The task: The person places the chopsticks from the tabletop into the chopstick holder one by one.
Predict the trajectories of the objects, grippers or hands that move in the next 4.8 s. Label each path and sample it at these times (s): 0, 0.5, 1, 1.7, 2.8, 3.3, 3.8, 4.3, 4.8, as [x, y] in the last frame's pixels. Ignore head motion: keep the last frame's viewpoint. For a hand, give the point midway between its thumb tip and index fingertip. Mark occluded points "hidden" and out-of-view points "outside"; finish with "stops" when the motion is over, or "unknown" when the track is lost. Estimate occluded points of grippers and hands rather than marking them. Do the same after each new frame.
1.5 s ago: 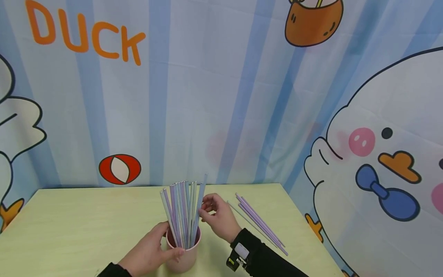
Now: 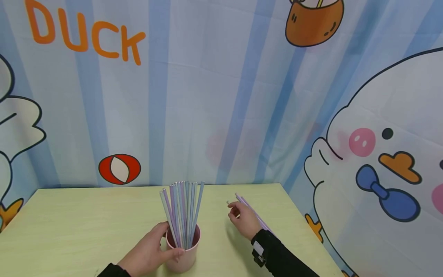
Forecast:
pale green straw-like chopstick: [251, 224] [251, 224] [251, 223] [246, 229] [230, 218] [225, 196] [218, 183] [208, 190] [202, 207]
right hand: [227, 206] [240, 211] [241, 214] [237, 218] [225, 200] [224, 183] [220, 171] [212, 176] [206, 188]

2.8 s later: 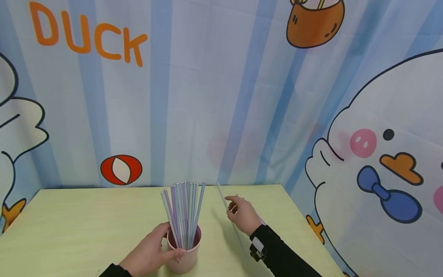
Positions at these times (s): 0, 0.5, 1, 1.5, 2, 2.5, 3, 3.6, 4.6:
pale green straw-like chopstick: [231, 219] [226, 197] [220, 183] [210, 190] [203, 207] [199, 217] [197, 222] hidden hidden
right hand: [226, 200] [225, 183] [221, 171] [213, 177] [207, 189] [204, 198] [202, 207] [212, 206] [248, 216]

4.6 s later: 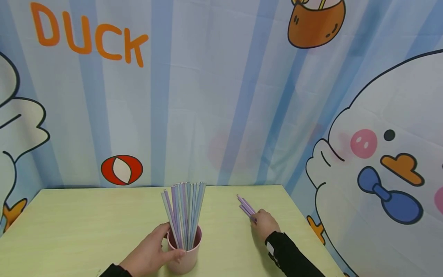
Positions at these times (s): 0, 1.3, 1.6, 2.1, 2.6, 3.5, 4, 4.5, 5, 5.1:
purple straw-like chopstick: [262, 229] [254, 233] [250, 234] [240, 233] [231, 222] [219, 190] [211, 192] [204, 204] [200, 215] [199, 218]
right hand: [249, 216] [242, 218] [238, 220] [229, 219] [222, 203] [222, 172] [215, 175] [209, 186] [205, 198] [204, 200]

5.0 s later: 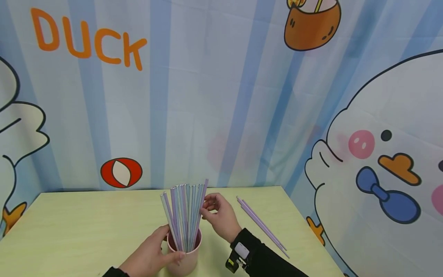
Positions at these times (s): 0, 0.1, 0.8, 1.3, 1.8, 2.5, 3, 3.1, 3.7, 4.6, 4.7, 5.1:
purple straw-like chopstick: [265, 232] [265, 232] [265, 232] [265, 232] [265, 232] [265, 232] [258, 233] [255, 235] [245, 240] [229, 220] [228, 215] [225, 204]
right hand: [204, 200] [204, 201] [202, 208] [215, 207] [241, 210] [250, 217] [246, 219] [244, 221] [233, 225] [224, 199] [224, 194] [225, 182]

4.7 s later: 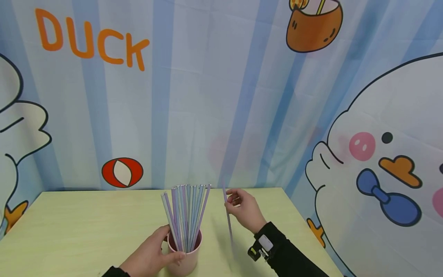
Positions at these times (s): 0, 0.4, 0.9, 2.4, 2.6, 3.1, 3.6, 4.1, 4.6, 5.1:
purple straw-like chopstick: [228, 215] [226, 205] [218, 195] [202, 219] [201, 222] [201, 223] hidden hidden hidden hidden
right hand: [225, 195] [226, 182] [222, 177] [208, 202] [206, 205] [207, 205] [232, 207] [249, 212] [253, 217] unknown

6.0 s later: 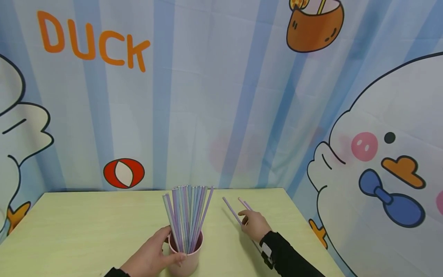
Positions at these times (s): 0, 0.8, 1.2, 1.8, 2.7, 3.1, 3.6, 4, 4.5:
purple straw-like chopstick: [243, 225] [228, 195] [220, 193] [209, 208] [200, 225] [199, 225] hidden hidden hidden
right hand: [239, 214] [228, 186] [221, 184] [211, 200] [203, 217] [205, 216] [231, 211] [249, 215] [253, 218]

